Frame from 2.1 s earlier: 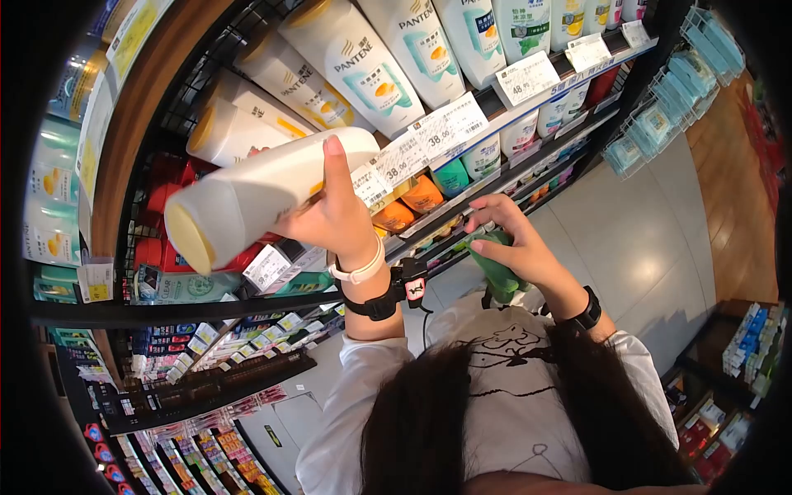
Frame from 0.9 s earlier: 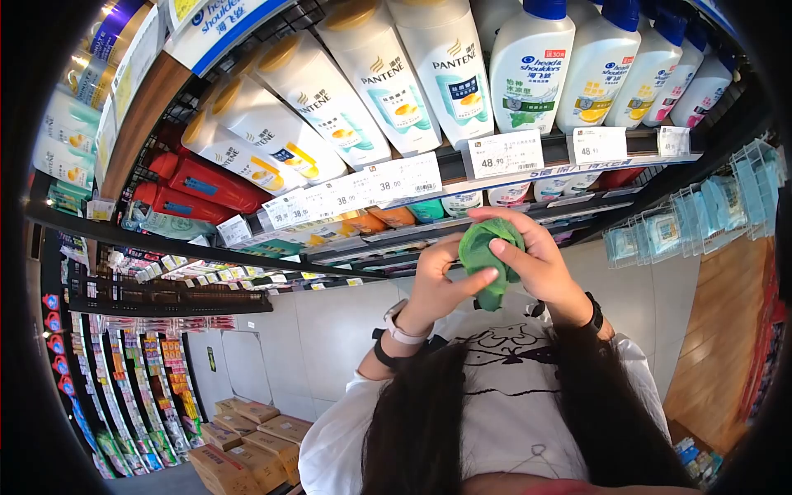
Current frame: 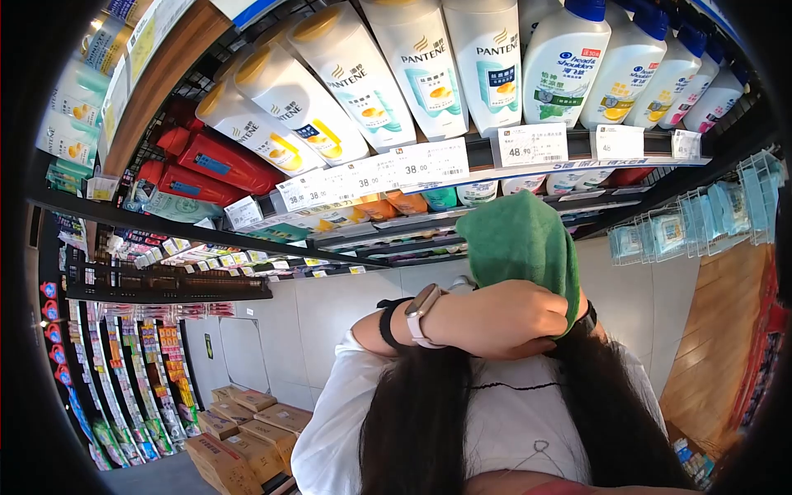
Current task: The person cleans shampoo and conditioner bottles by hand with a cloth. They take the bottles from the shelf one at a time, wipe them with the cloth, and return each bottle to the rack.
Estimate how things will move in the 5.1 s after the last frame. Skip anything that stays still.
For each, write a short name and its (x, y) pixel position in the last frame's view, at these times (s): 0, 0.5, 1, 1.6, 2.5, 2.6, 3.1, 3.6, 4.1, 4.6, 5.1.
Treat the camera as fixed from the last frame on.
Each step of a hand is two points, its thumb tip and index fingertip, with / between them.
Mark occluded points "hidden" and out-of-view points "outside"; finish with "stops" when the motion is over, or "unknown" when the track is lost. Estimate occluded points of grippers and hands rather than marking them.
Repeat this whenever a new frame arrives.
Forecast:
green cleaning cloth: (520, 247) (534, 286) (540, 287) (523, 261) (511, 246) (498, 240) (481, 244) (470, 208) (418, 214) (445, 214) (503, 240)
white Pantene bottle with teal label: (353, 82) (353, 82) (360, 85) (305, 153) (460, 235) (439, 232) (442, 236) (428, 229) (413, 244) (432, 256) (411, 219)
left hand: (545, 349)/(548, 335) (353, 35)/(311, 20) (354, 48)/(306, 29) (259, 141)/(177, 136) (487, 272)/(479, 217) (462, 266)/(451, 204) (462, 268)/(459, 213) (443, 288)/(422, 228) (375, 237)/(403, 203) (378, 227)/(425, 207) (363, 205)/(413, 174)
right hand: (489, 250)/(487, 235) (500, 272)/(488, 256) (514, 287)/(505, 266) (498, 273)/(507, 228) (499, 214)/(475, 216) (480, 229)/(461, 222) (461, 240)/(452, 211) (467, 178)/(450, 177) (418, 292)/(400, 252) (439, 291)/(427, 255) (498, 273)/(496, 230)

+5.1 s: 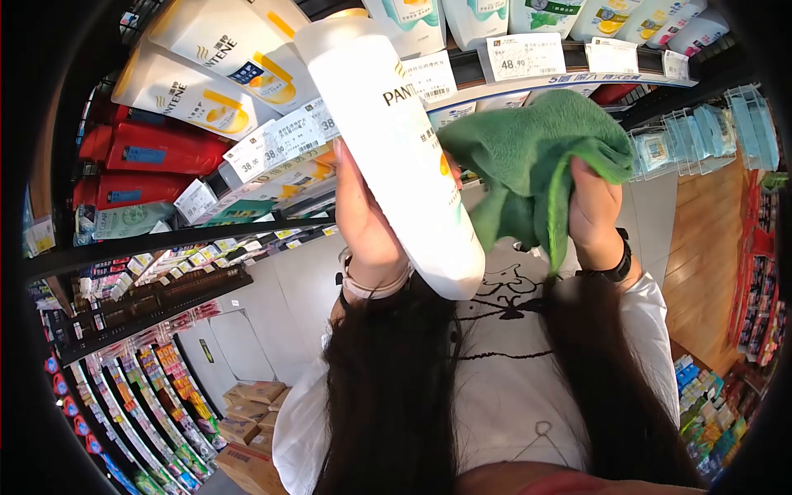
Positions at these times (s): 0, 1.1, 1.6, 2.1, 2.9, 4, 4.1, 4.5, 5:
green cleaning cloth: (532, 161) (542, 138) (540, 154) (552, 172) (584, 166) (452, 198) (461, 236) (486, 243) (459, 198)
white Pantene bottle with teal label: (396, 155) (504, 172) (498, 180) (499, 192) (481, 199) (435, 208) (390, 181) (318, 190) (367, 105)
left hand: (334, 145)/(395, 94) (480, 151)/(510, 133) (532, 205)/(474, 123) (545, 242)/(478, 122) (515, 245)/(458, 132) (420, 193)/(419, 141) (367, 190)/(373, 140) (226, 198)/(251, 133) (374, 146)/(311, 81)
right hand: (530, 203)/(521, 148) (538, 149)/(536, 110) (541, 176)/(532, 133) (550, 179)/(548, 155) (574, 192)/(554, 127) (480, 212)/(448, 191) (480, 260)/(438, 253) (470, 230)/(451, 226) (442, 222)/(438, 139)

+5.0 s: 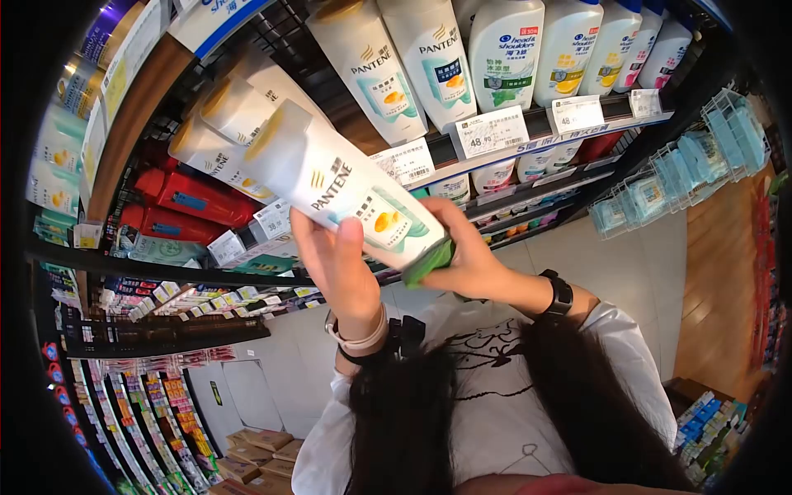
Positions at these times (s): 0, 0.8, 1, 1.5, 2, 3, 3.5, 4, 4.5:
green cleaning cloth: (428, 257) (502, 214) (504, 211) (499, 210) (509, 220) (538, 231) (470, 230) (506, 256) (525, 232)
white Pantene bottle with teal label: (346, 192) (296, 116) (304, 104) (314, 94) (314, 91) (314, 106) stops
left hand: (347, 219)/(313, 174) (340, 93)/(239, 101) (344, 86)/(251, 83) (339, 84)/(225, 96) (343, 86)/(257, 76) (467, 210)/(401, 101) (485, 209)/(476, 176) (380, 28)/(352, 2) (388, 27)/(352, 0)
right hand: (416, 276)/(411, 212) (496, 189)/(513, 184) (502, 187)/(517, 184) (497, 193)/(508, 184) (497, 202)/(498, 193) (543, 225)/(521, 206) (474, 224)/(431, 205) (449, 262)/(439, 243) (487, 232)/(478, 200)

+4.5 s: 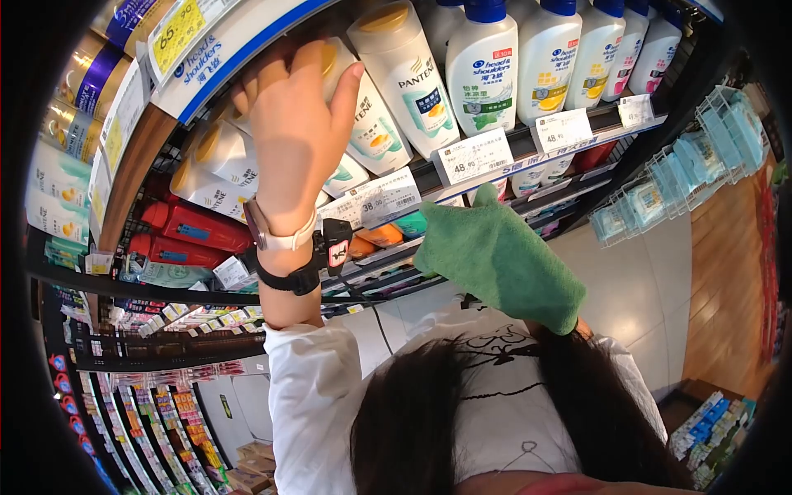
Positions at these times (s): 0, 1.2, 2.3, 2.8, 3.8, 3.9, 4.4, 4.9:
green cleaning cloth: (501, 260) (474, 259) (471, 219) (478, 246) (463, 255) (462, 255) (439, 215) (447, 298)
white Pantene bottle with teal label: (359, 111) (394, 223) (447, 279) (440, 254) (396, 257) (398, 261) (436, 275) (315, 250)
left hand: (355, 69)/(320, 45) (405, 273)/(409, 221) (435, 309)/(454, 251) (454, 300)/(418, 256) (401, 303)/(407, 244) (393, 303)/(404, 245) (441, 317)/(446, 265) (302, 275)/(311, 218)
right hand: (464, 262)/(455, 231) (439, 269)/(438, 233) (445, 243)/(441, 197) (435, 248)/(439, 200) (422, 260)/(415, 242) (414, 269)/(409, 247) (431, 242)/(433, 203) (406, 290)/(398, 251)

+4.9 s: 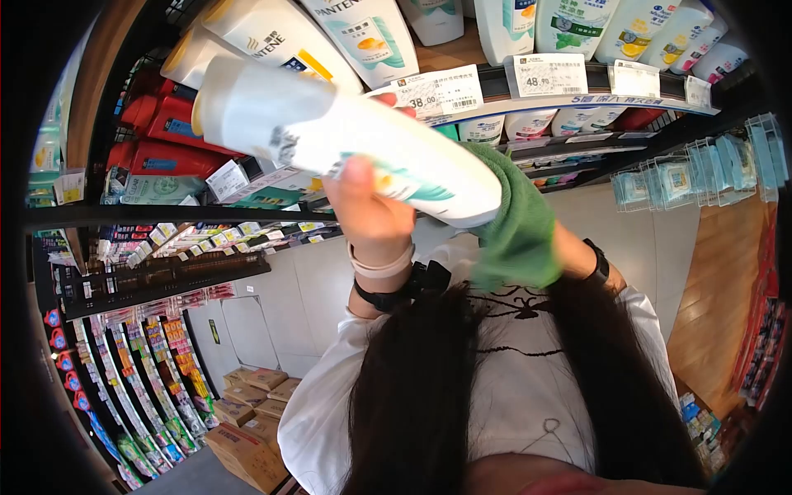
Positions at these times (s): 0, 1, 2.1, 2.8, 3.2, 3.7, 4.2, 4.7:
green cleaning cloth: (517, 225) (513, 202) (662, 163) (643, 158) (644, 177) (628, 163) (481, 66) (444, 52)
white Pantene bottle with teal label: (353, 142) (460, 109) outside outside outside outside outside outside
left hand: (344, 167)/(356, 97) (495, 159)/(462, 86) outside outside outside outside outside outside
right hand: (466, 207)/(462, 158) (484, 198)/(471, 140) (617, 172)/(656, 136) (622, 176)/(640, 139) (626, 187)/(638, 156) (593, 166)/(599, 134) (457, 87)/(445, 41) (428, 71)/(412, 33)

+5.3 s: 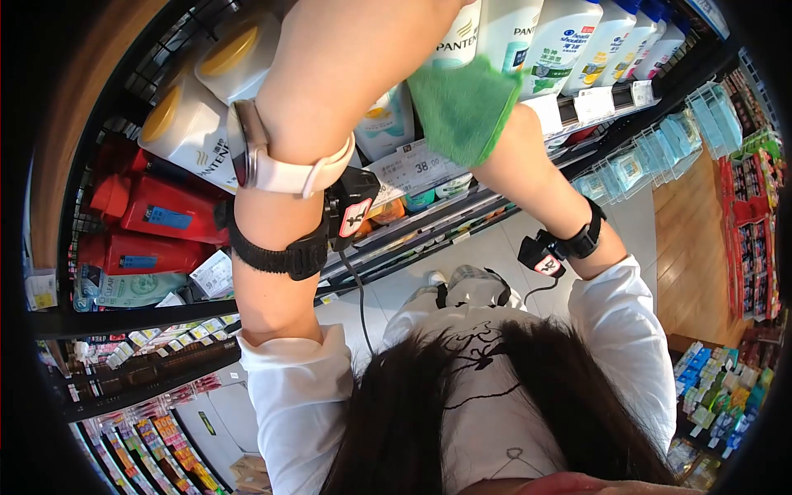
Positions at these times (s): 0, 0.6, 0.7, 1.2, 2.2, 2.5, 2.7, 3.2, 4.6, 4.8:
green cleaning cloth: (464, 111) (598, 200) (613, 230) (642, 218) (654, 171) (637, 245) (626, 242) (632, 180) (591, 236) (599, 217)
white Pantene bottle with teal and navy label: (511, 37) (511, 37) (511, 37) (511, 37) (653, 117) (569, 217) (538, 208) (515, 216) (489, 241) (545, 218)
left hand: outside outside (406, 17)/outside (449, 15)/outside unknown
right hand: (456, 132)/(442, 108) (598, 204)/(594, 158) (625, 218)/(615, 175) (663, 223)/(649, 186) (649, 172)/(622, 113) (632, 267)/(596, 211) (614, 272)/(579, 197) (609, 238)/(615, 194) (603, 276)/(587, 263) (575, 237)/(551, 235)

